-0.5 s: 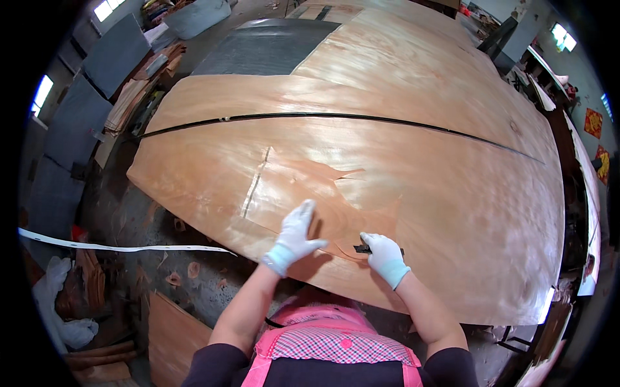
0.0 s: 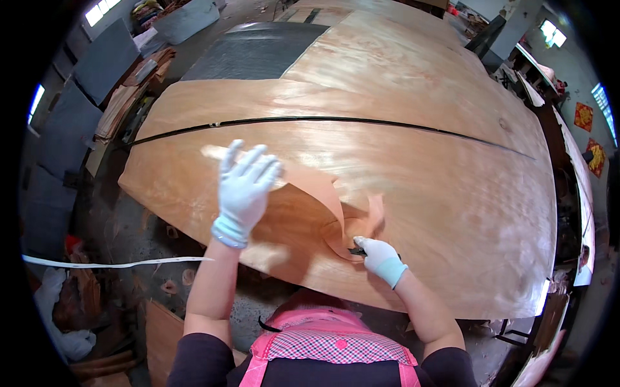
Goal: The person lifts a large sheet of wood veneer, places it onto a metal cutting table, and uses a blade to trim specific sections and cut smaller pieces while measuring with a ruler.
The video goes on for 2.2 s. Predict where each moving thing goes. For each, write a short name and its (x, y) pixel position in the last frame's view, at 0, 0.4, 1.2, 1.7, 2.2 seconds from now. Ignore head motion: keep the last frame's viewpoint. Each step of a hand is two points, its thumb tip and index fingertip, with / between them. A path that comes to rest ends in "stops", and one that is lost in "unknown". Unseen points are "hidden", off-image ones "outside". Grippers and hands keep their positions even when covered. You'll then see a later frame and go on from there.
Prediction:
thin wood veneer offcut: (302, 184) (215, 178) (214, 196) stops
small black cutting blade: (357, 252) (357, 248) (216, 214) (307, 330) (336, 249)
white paper tape strip: (121, 265) (121, 265) (251, 116) (186, 156) (314, 295)
left hand: (266, 178)/(273, 170) (218, 223)/(216, 214) (224, 259)/(219, 250) (237, 234)/(239, 219) (302, 276)/(307, 281)
right hand: (366, 251)/(357, 242) (363, 247)/(355, 240) (179, 241)/(182, 230) (280, 318)/(267, 305) (337, 257)/(334, 240)

